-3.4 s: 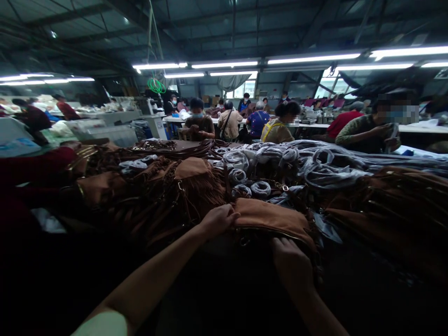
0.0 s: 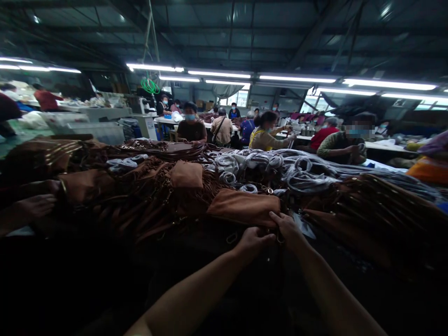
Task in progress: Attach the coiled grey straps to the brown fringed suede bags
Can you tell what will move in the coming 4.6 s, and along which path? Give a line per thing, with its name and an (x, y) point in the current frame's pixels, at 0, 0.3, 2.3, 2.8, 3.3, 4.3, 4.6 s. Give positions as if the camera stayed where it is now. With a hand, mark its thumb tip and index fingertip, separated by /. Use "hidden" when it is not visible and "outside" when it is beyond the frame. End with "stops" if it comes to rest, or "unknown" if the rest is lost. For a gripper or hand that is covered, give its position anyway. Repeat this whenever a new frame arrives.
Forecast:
brown fringed suede bag: (244, 207) (249, 211) stops
left hand: (278, 237)/(274, 238) (262, 235)/(257, 245) unknown
right hand: (269, 211)/(266, 213) (276, 218)/(276, 225) (276, 220)/(273, 218) (278, 223)/(274, 219) (271, 230)/(267, 225) (311, 222)/(308, 224) (313, 220)/(312, 222)

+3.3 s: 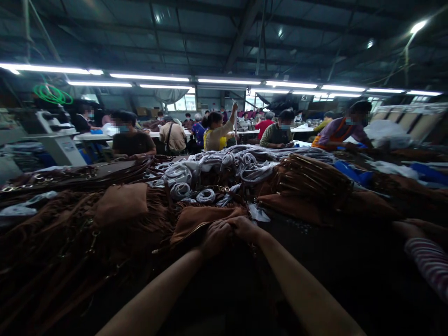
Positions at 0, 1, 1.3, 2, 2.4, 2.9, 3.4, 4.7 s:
right hand: (230, 232)/(226, 228) (264, 208)/(263, 210) (265, 206)/(265, 207) (262, 202)/(262, 204) (262, 200)/(262, 202) (260, 202)/(259, 203) (258, 204)/(256, 205) (245, 209)/(244, 204)

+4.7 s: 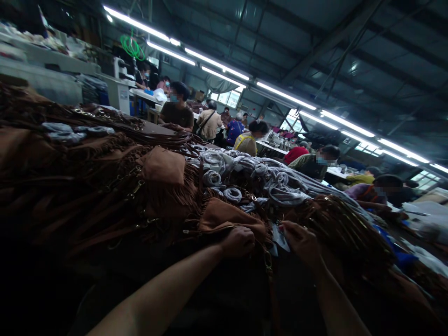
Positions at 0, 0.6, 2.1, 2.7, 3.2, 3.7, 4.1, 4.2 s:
coiled grey strap: (232, 195) (232, 195) (232, 195) (232, 195) (236, 193) (245, 191) (230, 209) (225, 215)
left hand: (255, 245)/(253, 245) (255, 245)/(253, 246) (254, 237)/(253, 238) (253, 227)/(252, 229) (242, 199)/(241, 198) (244, 197)/(245, 195) unknown
right hand: (284, 230)/(281, 224) (283, 244)/(286, 228) (259, 255)/(254, 249) (256, 231)/(253, 231) (258, 230)/(253, 230) stops

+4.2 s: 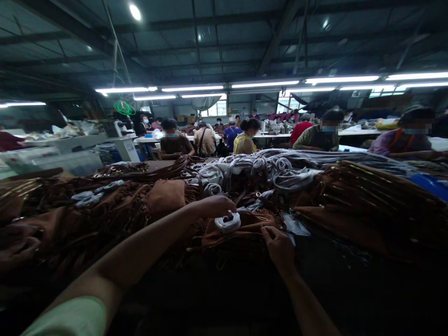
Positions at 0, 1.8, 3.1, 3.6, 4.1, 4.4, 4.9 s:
coiled grey strap: (227, 222) (225, 226) (225, 226) (225, 226) (225, 226) (225, 226) (228, 233)
left hand: (235, 214)/(239, 214) (263, 220)/(262, 222) (273, 228)/(268, 222) (273, 230)/(267, 224) unknown
right hand: (264, 228)/(262, 230) (265, 230)/(267, 226) (270, 225)/(268, 224) (269, 226)/(267, 225) (268, 228)/(267, 227) (269, 229)/(265, 228) (238, 241)/(230, 234)

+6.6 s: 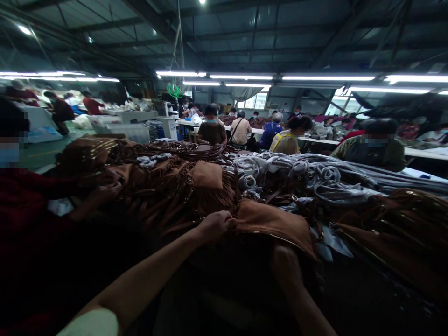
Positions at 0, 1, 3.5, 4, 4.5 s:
brown fringed suede bag: (207, 175) (207, 175) (220, 181) (252, 210) (268, 225)
left hand: (239, 224)/(236, 223) (234, 224)/(229, 233) (218, 175)/(218, 187) (271, 241)/(270, 244) (231, 225)/(225, 224)
right hand: (271, 246)/(269, 247) (280, 243)/(281, 251) unknown

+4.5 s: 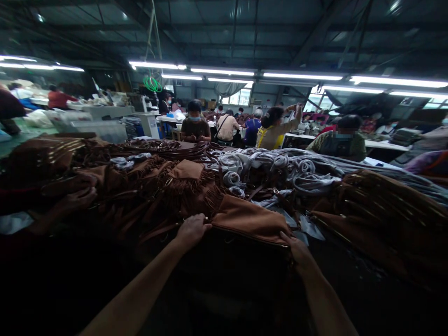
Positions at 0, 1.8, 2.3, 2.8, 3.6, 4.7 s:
brown fringed suede bag: (251, 220) (250, 210) (250, 211) (246, 216) (249, 216) (249, 215)
right hand: (279, 231)/(276, 236) (281, 229)/(280, 234) (279, 231)/(278, 227) (272, 224)/(266, 216) (321, 225)/(319, 225) (324, 219)/(321, 222)

